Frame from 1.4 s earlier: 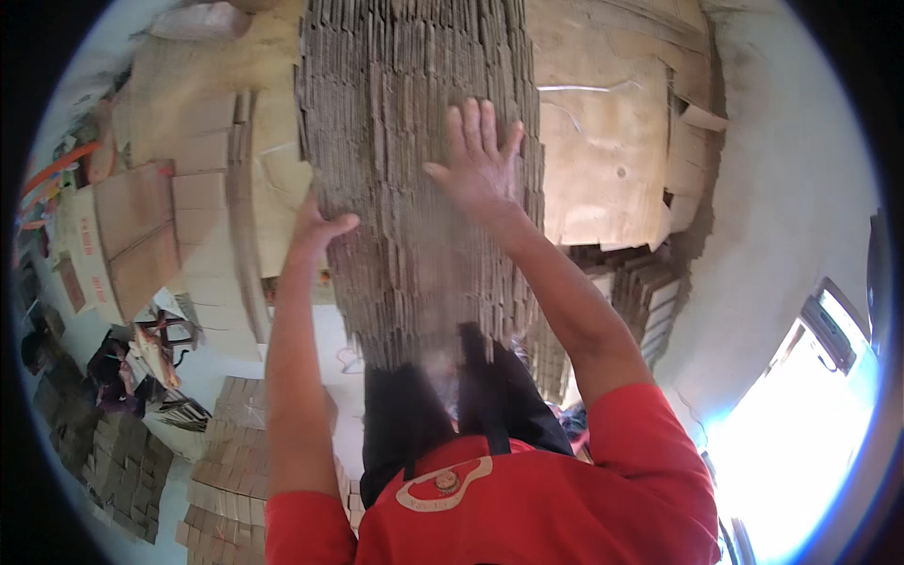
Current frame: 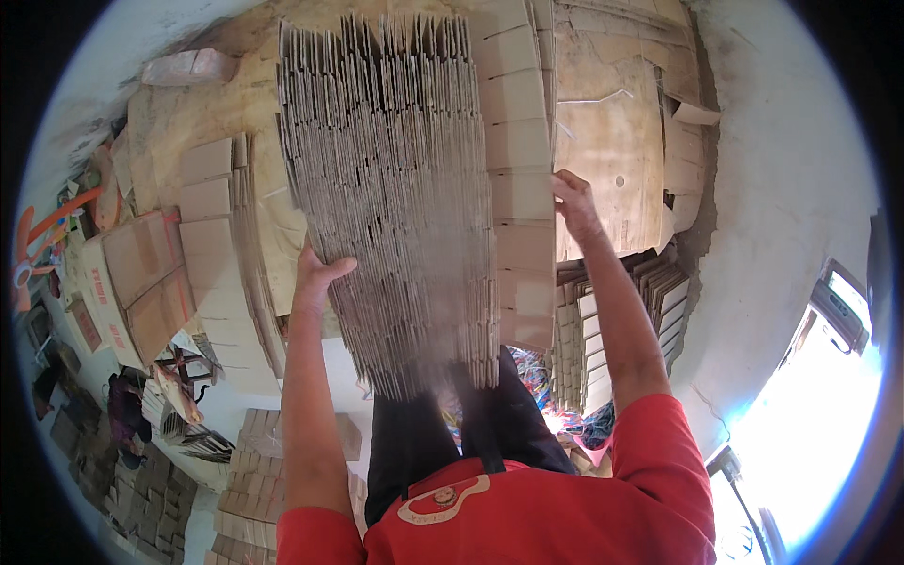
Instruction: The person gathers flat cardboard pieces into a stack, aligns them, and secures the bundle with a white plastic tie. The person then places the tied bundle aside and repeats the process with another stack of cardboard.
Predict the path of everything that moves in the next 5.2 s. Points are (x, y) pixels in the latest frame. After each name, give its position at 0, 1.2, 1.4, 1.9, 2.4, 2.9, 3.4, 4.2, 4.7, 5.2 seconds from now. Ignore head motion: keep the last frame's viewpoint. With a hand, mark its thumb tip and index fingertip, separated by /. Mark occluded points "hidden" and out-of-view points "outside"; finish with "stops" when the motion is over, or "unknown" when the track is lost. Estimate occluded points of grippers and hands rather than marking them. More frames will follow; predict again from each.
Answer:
large stack of slotted cardboard pieces: (400, 212) (369, 182) (343, 147) (253, 14) (288, 34) (267, 50) (256, 53) (403, 195) (383, 174) (374, 164)
left hand: (349, 259)/(326, 218) (263, 230)/(285, 223) (186, 191)/(219, 172) (88, 80)/(125, 40) (173, 91)/(200, 66) (159, 72)/(189, 49) (137, 61)/(173, 34) (332, 174)/(323, 166) (330, 187)/(319, 174) (320, 197)/(312, 188)
right hand: (548, 178)/(545, 176) (493, 151)/(480, 143) (523, 67)/(497, 55) outside outside outside outside (474, 114)/(461, 142) (457, 142)/(459, 154) (447, 166)/(461, 133)

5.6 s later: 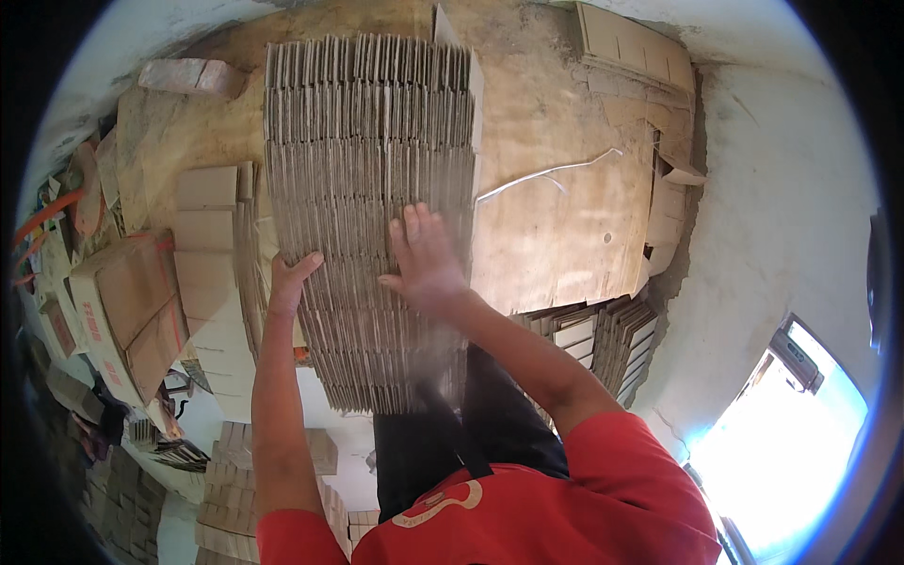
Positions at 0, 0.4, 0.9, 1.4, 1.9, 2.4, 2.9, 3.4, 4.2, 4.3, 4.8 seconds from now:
large stack of slotted cardboard pieces: (373, 226) (387, 224) (395, 226) (395, 228) (395, 230) (393, 233) (396, 230) (398, 231) (404, 222) (405, 221) (413, 220)
left hand: (320, 253)/(308, 238) (315, 253)/(304, 237) (315, 252)/(303, 237) (313, 252)/(306, 236) (313, 254)/(304, 234) (315, 254)/(306, 237) (315, 252)/(305, 236) (319, 253)/(303, 235) (362, 266)/(335, 226) stops
right hand: (382, 279)/(397, 220) (484, 247)/(483, 220) (496, 249)/(501, 211) (456, 256)/(466, 216) (494, 245)/(494, 202) (495, 253)/(508, 203) (477, 289)/(482, 246) (514, 248)/(541, 223) (469, 248)/(491, 214) (450, 226)/(496, 178) (300, 211)/(283, 152)

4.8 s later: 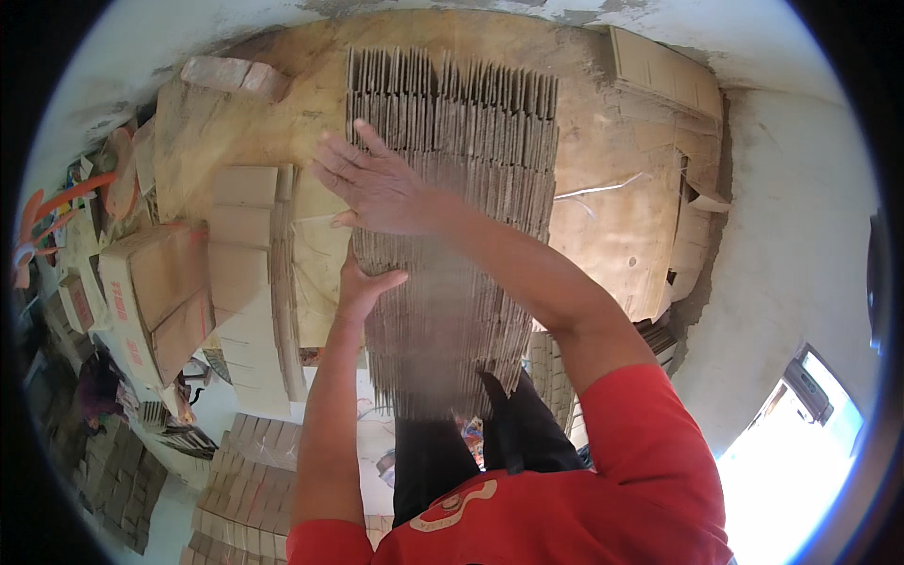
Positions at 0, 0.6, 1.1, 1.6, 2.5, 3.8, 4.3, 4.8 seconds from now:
right hand: (343, 217)/(329, 159) (553, 107)/(575, 101) (546, 95)/(553, 80) (527, 95)/(535, 74) (493, 98)/(514, 99) (457, 93)/(486, 92) (467, 93)/(486, 71) (473, 102)/(449, 77)

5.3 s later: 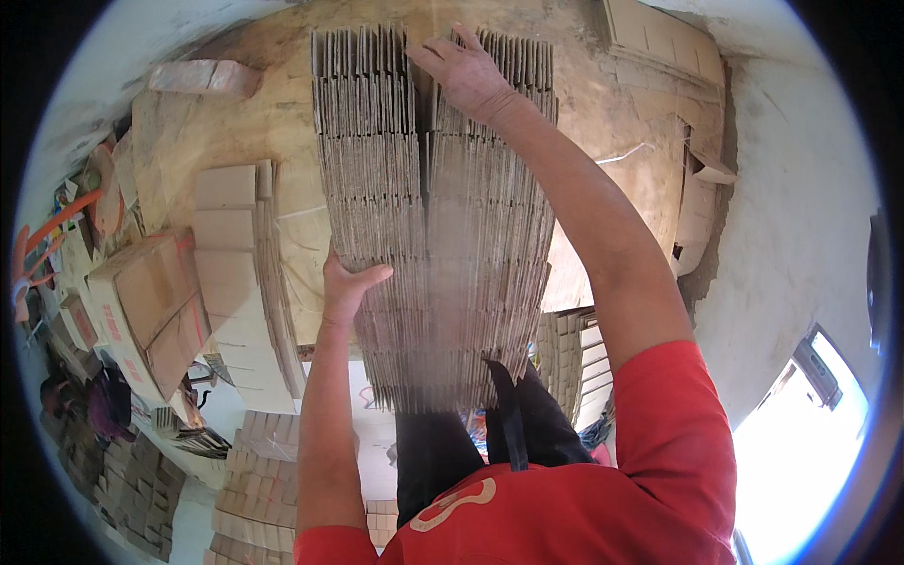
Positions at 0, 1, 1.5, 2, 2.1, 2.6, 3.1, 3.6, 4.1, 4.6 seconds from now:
large stack of slotted cardboard pieces: (438, 215) (437, 217) (438, 219) (444, 221) (442, 222) (447, 229) (428, 246) (423, 257) (415, 234) (423, 229)
thin bunch of slotted cardboard pieces: hidden hidden hidden (358, 190) (355, 193) (331, 201) (334, 215) (229, 294) stops
white plastic tie: (614, 158) (614, 158) (614, 158) (614, 158) (614, 158) (614, 158) (614, 158) (614, 158) (340, 204) (338, 208)
left hand: (386, 267)/(361, 230) (383, 265)/(357, 229) (383, 265)/(360, 231) (393, 264)/(358, 223) (391, 263)/(358, 225) (353, 258)/(298, 230) (327, 287)/(302, 238) (286, 312)/(262, 290) (324, 212)/(325, 205) (322, 214)/(325, 207)
right hand: (442, 70)/(406, 55) (422, 67)/(370, 62) (412, 65)/(360, 53) (392, 64)/(356, 46) (381, 71)/(344, 56) (390, 74)/(364, 56) (372, 249)/(364, 203) (383, 241)/(382, 215) (383, 247)/(379, 219) (376, 250)/(379, 224)

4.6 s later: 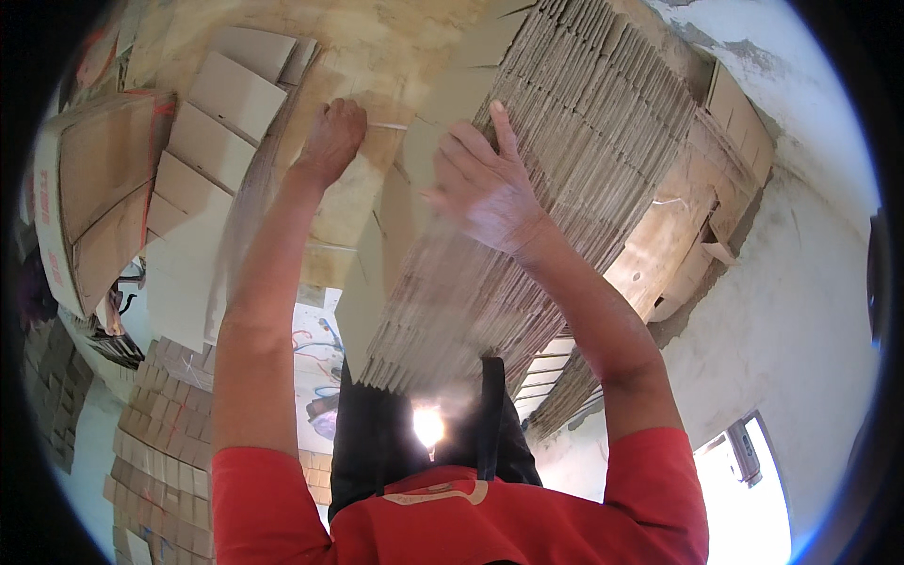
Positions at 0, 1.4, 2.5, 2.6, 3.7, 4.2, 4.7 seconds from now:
large stack of slotted cardboard pieces: (511, 198) (513, 206) (491, 198) (495, 196) (489, 215) stops
white plastic tie: (384, 126) (572, 22) (610, 213) (611, 214) (568, 194) (576, 204) (610, 223)
left hand: (351, 126)/(359, 119) (596, 83)/(617, 96) (602, 222)/(605, 222) (603, 221)/(606, 222) (610, 216)/(613, 216) (603, 214)/(610, 217) (604, 208)/(609, 210)
right hand: (431, 195)/(449, 167) (444, 174)/(462, 154) (584, 232)/(588, 219) (585, 229)/(591, 215) (561, 188)/(561, 183) (577, 190)/(577, 191) (662, 225)/(661, 225)

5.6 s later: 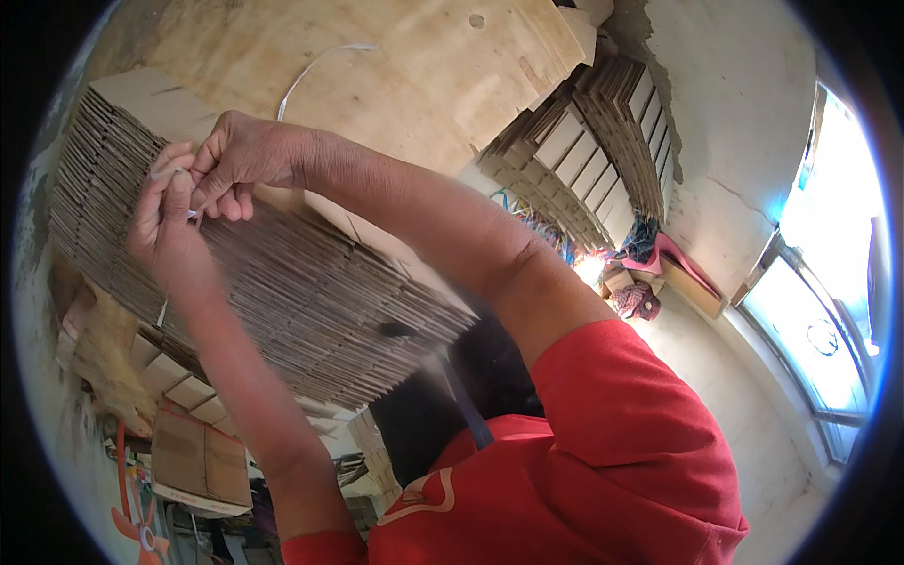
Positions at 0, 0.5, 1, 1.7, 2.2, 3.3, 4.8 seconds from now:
white plastic tie: (194, 215) (187, 219) (202, 201) (218, 172) (213, 200) (212, 194) (207, 187)
left hand: (178, 163)/(190, 152) (176, 200)/(188, 192) (197, 215)/(197, 215) (193, 193)/(204, 198) (188, 210)/(197, 237) (188, 185)/(198, 209) (190, 182)/(197, 165)
right hand: (199, 207)/(197, 208) (207, 206)/(184, 201) (205, 180)/(202, 181) (232, 138)/(252, 153) (204, 154)/(237, 159) (197, 156)/(222, 168) (211, 168)/(205, 165)

